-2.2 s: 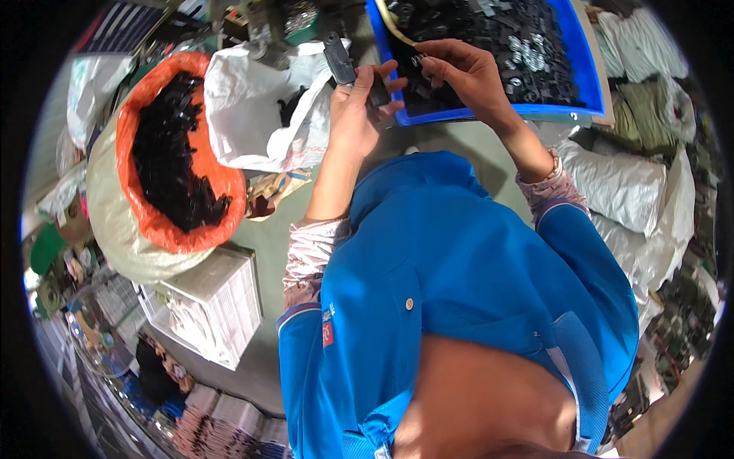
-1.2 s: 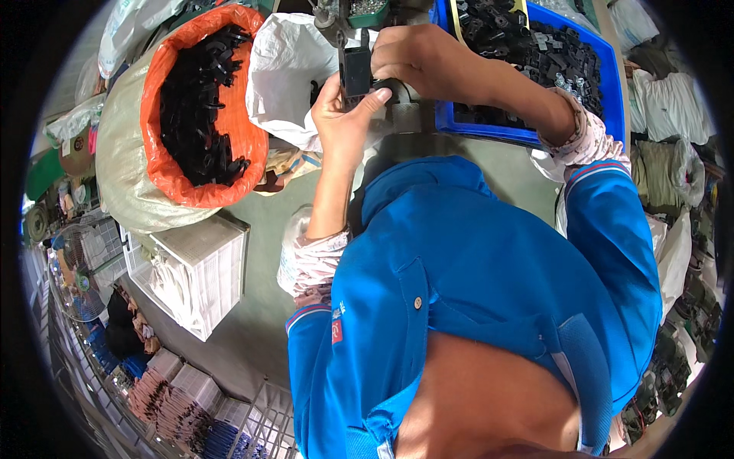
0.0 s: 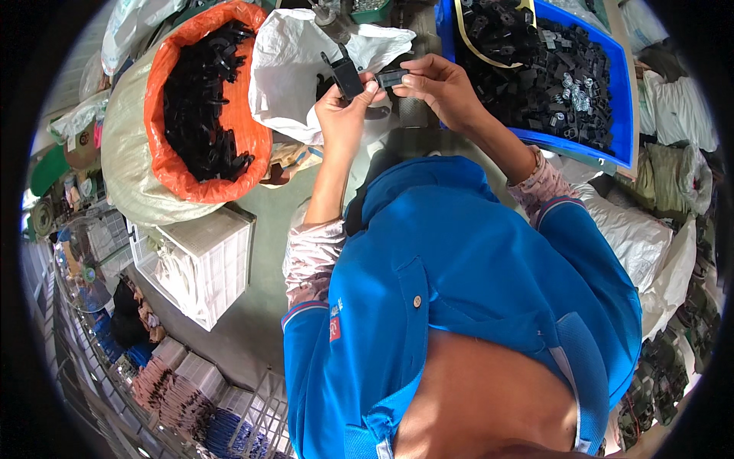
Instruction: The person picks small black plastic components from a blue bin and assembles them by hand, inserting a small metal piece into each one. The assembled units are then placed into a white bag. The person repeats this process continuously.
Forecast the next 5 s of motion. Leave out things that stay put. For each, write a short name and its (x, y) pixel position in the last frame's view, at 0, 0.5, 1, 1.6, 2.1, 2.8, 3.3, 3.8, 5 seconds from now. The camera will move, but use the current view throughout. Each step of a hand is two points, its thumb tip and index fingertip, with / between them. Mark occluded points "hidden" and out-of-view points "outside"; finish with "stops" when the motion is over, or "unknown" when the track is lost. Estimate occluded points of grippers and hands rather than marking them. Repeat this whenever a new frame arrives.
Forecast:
black curved forked plastic lever: (346, 77) (361, 92) (385, 108) (394, 108) (398, 103) (409, 89) (386, 82) (363, 78) (321, 46)
small black plastic latch plate: (392, 78) (414, 60) (408, 65) (412, 68) (408, 80) hidden hidden hidden hidden
small metal spring: (377, 80) (401, 70) (399, 80) (406, 83) hidden hidden hidden hidden hidden
left hand: (372, 85)/(369, 77) (357, 96)/(366, 86) (382, 111)/(390, 98) (390, 111)/(399, 102) (395, 110)/(401, 99) (412, 100)/(398, 101) (387, 85)/(374, 98) (368, 86)/(362, 96) (322, 64)/(314, 50)
right hand: (409, 76)/(402, 69) (433, 54)/(419, 47) (422, 55)/(414, 49) (420, 61)/(414, 60) (416, 70)/(411, 69) (461, 73)/(452, 60) (518, 8)/(521, 1) (527, 23)/(520, 7) (355, 36)/(345, 24)

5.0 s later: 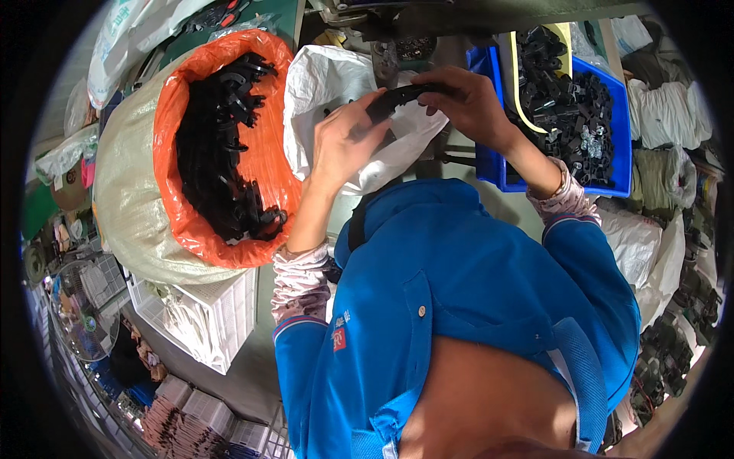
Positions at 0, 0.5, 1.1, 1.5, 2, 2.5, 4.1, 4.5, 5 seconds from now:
black curved forked plastic lever: (384, 106) (378, 77) (372, 63) (366, 64) (359, 112) hidden hidden hidden hidden
black plastic hinge bracket: (431, 88) (414, 70) (411, 58) (405, 59) (390, 108) hidden hidden hidden hidden
left hand: (385, 126)/(377, 110) (368, 96)/(354, 89) (365, 78)/(363, 61) (361, 80)/(355, 68) (356, 127)/(352, 95) (378, 176)/(378, 168) unknown
right hand: (424, 100)/(412, 84) (408, 78)/(400, 59) (411, 67)/(407, 56) (418, 49)/(408, 36) (415, 45)/(410, 39) (406, 38)/(404, 28) unknown

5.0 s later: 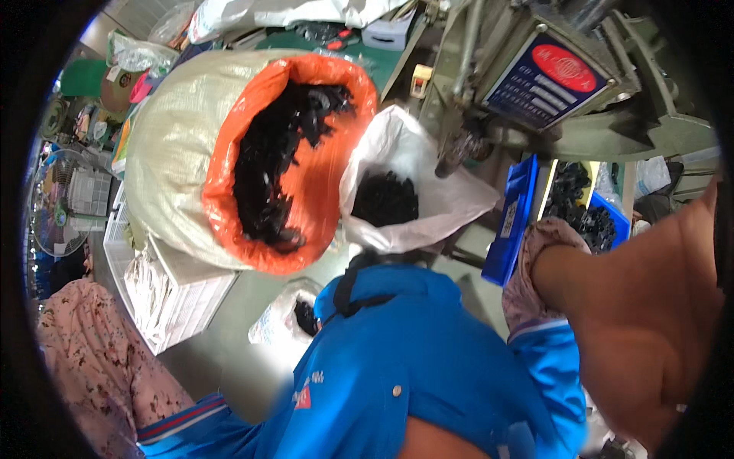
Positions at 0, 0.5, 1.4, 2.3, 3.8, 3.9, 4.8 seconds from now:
orange-lined sack of black parts: (264, 158) (277, 152) (260, 164) stops
black curved forked plastic lever: hidden hidden hidden hidden (476, 284) (480, 287) (519, 261)
left hand: (368, 276)/(361, 251) (154, 156)/(114, 141) (180, 109)/(191, 105) (227, 148)/(229, 129) (514, 261)/(513, 259) (516, 268)/(516, 264) (529, 278)/(537, 263)
right hand: (674, 321)/(704, 263) (357, 98)/(368, 76) (314, 65)/(318, 70) (353, 222)/(347, 213) (525, 281)/(532, 272) (518, 289)/(526, 280) (547, 278)/(548, 269)

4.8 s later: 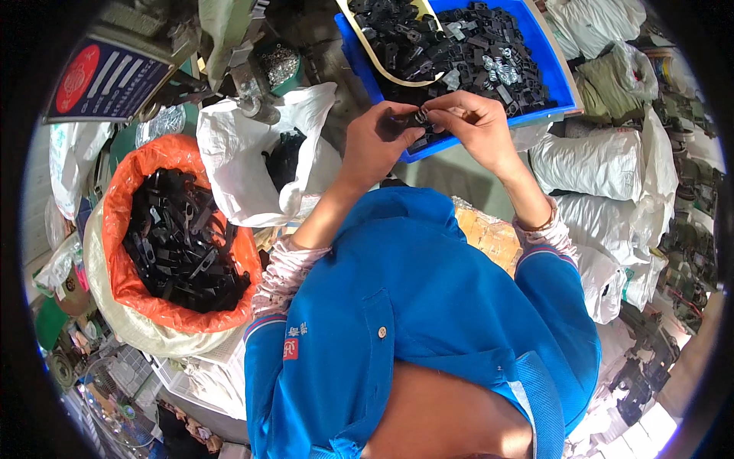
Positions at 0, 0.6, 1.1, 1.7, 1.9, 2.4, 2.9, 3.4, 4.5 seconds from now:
black curved forked plastic lever: (390, 126) (319, 144) (267, 163) (285, 189) (285, 185) (298, 182) (302, 165) (341, 143) (291, 131)
small black plastic latch plate: (415, 119) (341, 126) (300, 134) (290, 118) (289, 121) (296, 135) (301, 146) hidden hidden
small metal spring: (422, 115) (340, 116) (287, 142) (285, 130) (285, 137) (297, 154) hidden hidden hidden
left hand: (418, 132)/(413, 111) (348, 131)/(332, 116) (288, 151)/(282, 150) (274, 172)/(279, 152) (280, 173)/(281, 152) (300, 177)/(299, 154) (318, 166)/(300, 152) (355, 144)/(345, 154) (304, 146)/(291, 154)
right hand: (436, 116)/(429, 107) (370, 110)/(360, 102) (314, 127)/(303, 122) (298, 101)/(288, 102) (294, 103)/(290, 102) (298, 125)/(293, 120) (310, 145)/(309, 147) (385, 89)/(378, 80) (321, 106)/(308, 93)

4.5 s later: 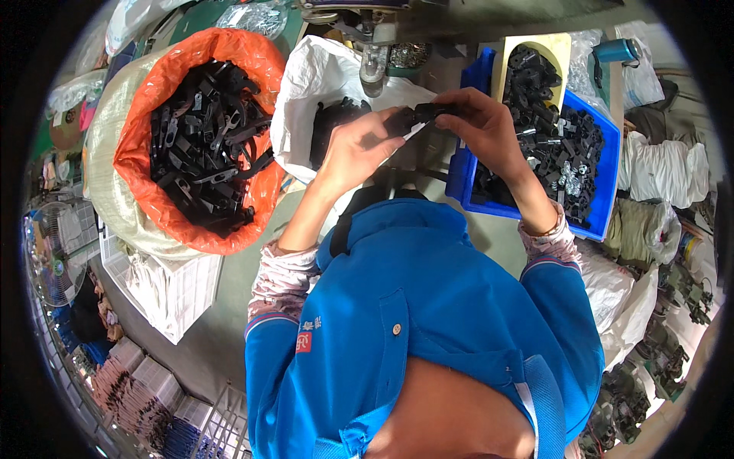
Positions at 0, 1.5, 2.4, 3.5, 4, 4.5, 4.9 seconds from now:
black curved forked plastic lever: (398, 122) (361, 66) hidden hidden hidden hidden hidden
black plastic hinge bracket: (436, 110) (395, 64) hidden hidden hidden hidden hidden
black curved forked plastic lever: hidden hidden (255, 132) (386, 160) (501, 193) (489, 150) (450, 153)
small black plastic latch plate: hidden hidden hidden hidden (515, 194) (495, 176) (474, 158)
small metal spring: hidden hidden hidden hidden hidden (546, 181) (486, 158)
left hand: (399, 142)/(384, 141) (351, 83)/(348, 71) (276, 155)/(271, 137) (405, 149)/(405, 141) (508, 209)/(517, 190) (504, 178)/(507, 157) (473, 172)/(470, 152)
right hand: (440, 123)/(437, 104) (422, 63)/(418, 49) (429, 45)/(428, 41) (500, 183)/(502, 172) (519, 199)/(518, 192) (544, 184)/(546, 181) (495, 162)/(491, 153)

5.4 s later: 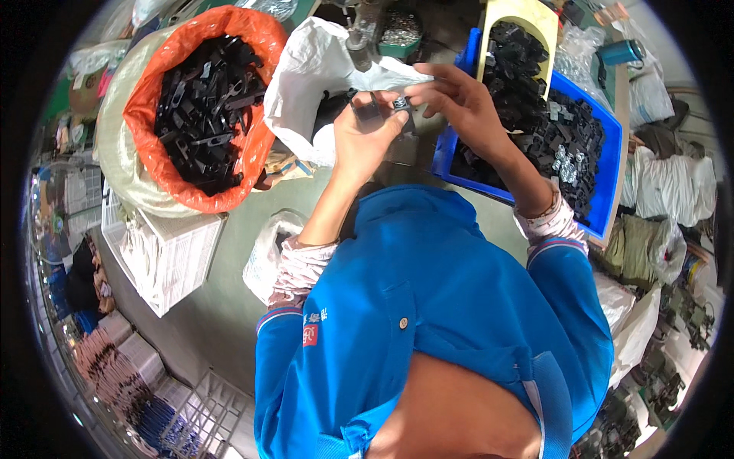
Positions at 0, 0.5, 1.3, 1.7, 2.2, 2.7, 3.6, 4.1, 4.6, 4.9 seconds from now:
black curved forked plastic lever: (367, 112) (359, 115) (384, 147) (397, 147) (404, 146) (414, 139) (407, 106) (360, 83) (346, 74) (345, 61)
small black plastic latch plate: (397, 104) (408, 109) (424, 97) (427, 108) (426, 118) (429, 123) hidden hidden hidden hidden
small metal spring: (400, 103) (393, 109) (411, 107) (416, 122) (419, 127) hidden hidden hidden hidden hidden
black plastic hinge bracket: hidden hidden hidden hidden hidden hidden (489, 81) (417, 69) (386, 65) (382, 56)
left hand: (404, 116)/(392, 100) (386, 115)/(385, 113) (395, 141)/(401, 120) (407, 152)/(413, 128) (414, 150)/(413, 128) (425, 146)/(420, 129) (402, 119)/(389, 124) (362, 101)/(343, 104) (345, 92)/(329, 93) (338, 76)/(331, 71)
right hand: (422, 100)/(415, 86) (425, 111)/(416, 102) (442, 90)/(434, 84) (439, 100)/(432, 95) (437, 112)/(432, 106) (436, 127)/(433, 123) (494, 80)/(485, 70) (431, 84)/(426, 64) (387, 74)/(383, 61) (374, 65)/(372, 49)

